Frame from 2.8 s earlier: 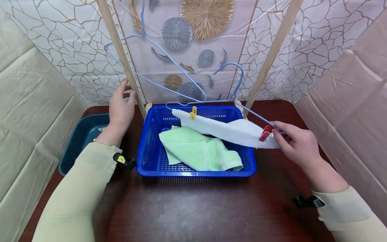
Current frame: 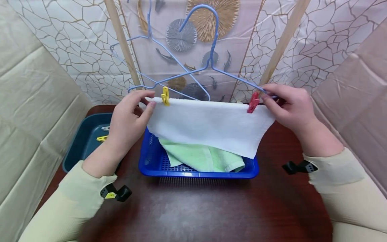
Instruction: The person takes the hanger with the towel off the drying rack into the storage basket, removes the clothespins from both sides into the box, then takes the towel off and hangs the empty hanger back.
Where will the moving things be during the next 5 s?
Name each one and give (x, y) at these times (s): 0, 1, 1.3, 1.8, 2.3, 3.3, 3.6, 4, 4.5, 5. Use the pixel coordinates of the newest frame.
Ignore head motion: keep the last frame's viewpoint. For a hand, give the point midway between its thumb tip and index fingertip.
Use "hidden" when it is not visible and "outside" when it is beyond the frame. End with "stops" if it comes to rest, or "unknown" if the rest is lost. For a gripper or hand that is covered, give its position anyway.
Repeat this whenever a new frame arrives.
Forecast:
blue wire hanger: (210, 67) (200, 67) (199, 68) (198, 70) (196, 70) (201, 66) (201, 66) (203, 67) (206, 68) (206, 70)
white towel: (209, 125) (204, 125) (203, 125) (201, 126) stops
yellow clothespin: (165, 96) (155, 97) (153, 98) (149, 101) (145, 101) (127, 93) (114, 97) (104, 105) (102, 121) (105, 132)
red clothespin: (253, 102) (244, 102) (242, 103) (240, 105) (239, 105) (240, 103) (240, 102) (242, 103) (244, 105) (245, 106)
left hand: (160, 99) (162, 96) (161, 98) (156, 100) (149, 98) (126, 90) (116, 96) (112, 105) (111, 122) (112, 135)
right hand: (265, 94) (255, 95) (254, 94) (252, 96) (250, 97) (251, 96) (252, 95) (253, 96) (254, 97) (255, 98)

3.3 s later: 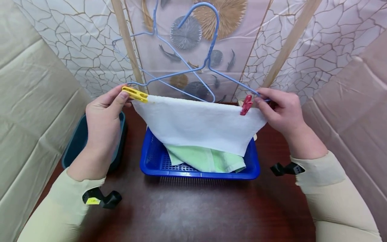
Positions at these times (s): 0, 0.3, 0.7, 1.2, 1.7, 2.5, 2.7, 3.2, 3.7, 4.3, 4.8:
blue wire hanger: (207, 66) (207, 65) (209, 66) (212, 68) (213, 69) (213, 71) (213, 71) (212, 71) (210, 72) (207, 72) (206, 72)
yellow clothespin: (135, 94) (122, 98) (111, 106) (106, 120) (108, 132) (109, 144) stops
left hand: (130, 89) (120, 94) (115, 103) (113, 121) (113, 133) (114, 142) (113, 142) (112, 134) (124, 131) (141, 123) (161, 118)

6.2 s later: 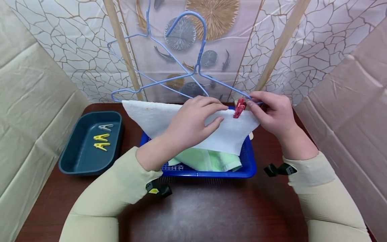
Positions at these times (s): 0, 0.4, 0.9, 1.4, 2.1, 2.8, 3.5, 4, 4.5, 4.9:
white towel: (171, 120) (174, 120) (178, 120) (178, 120) (180, 120) (173, 118) (201, 129) (198, 127) stops
red clothespin: (239, 108) (239, 108) (240, 106) (240, 106) (241, 109) (232, 103) (204, 103) (182, 106) (152, 113) (126, 122)
left hand: (228, 114) (240, 108) (245, 106) (246, 109) (245, 111) (235, 98) (206, 98) (186, 105) (157, 112) (135, 122)

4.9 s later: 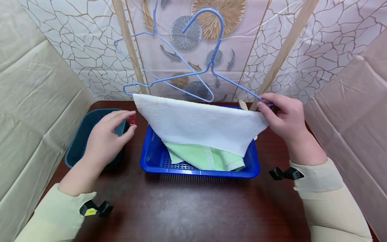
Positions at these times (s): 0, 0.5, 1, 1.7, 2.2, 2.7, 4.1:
blue wire hanger: (210, 71) (210, 71) (209, 72) (208, 72) (208, 71) (207, 69) (211, 63)
red clothespin: (132, 120) (111, 128) hidden hidden (104, 152) hidden hidden
left hand: (140, 120) (118, 129) (112, 144) (111, 150) (111, 149) (117, 140) (139, 99)

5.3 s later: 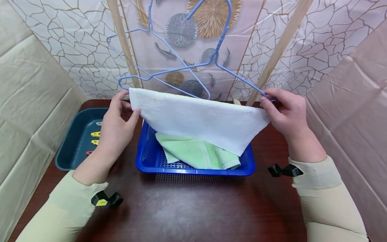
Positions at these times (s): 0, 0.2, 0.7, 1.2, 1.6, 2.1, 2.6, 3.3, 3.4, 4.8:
blue wire hanger: (214, 63) (215, 62) (218, 62) (218, 62) (219, 61) (220, 60) (220, 60) (221, 59) (221, 59) (218, 61)
left hand: (139, 100) (140, 101) (142, 103) (145, 105) (146, 107) (149, 110) (150, 114) (150, 118) (150, 118) (141, 92)

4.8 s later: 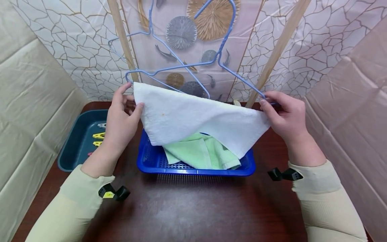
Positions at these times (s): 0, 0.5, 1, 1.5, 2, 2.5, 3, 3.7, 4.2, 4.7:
left hand: (142, 93) (141, 96) (142, 98) (142, 101) (144, 104) (146, 108) (147, 112) (148, 113) (144, 106) (134, 85)

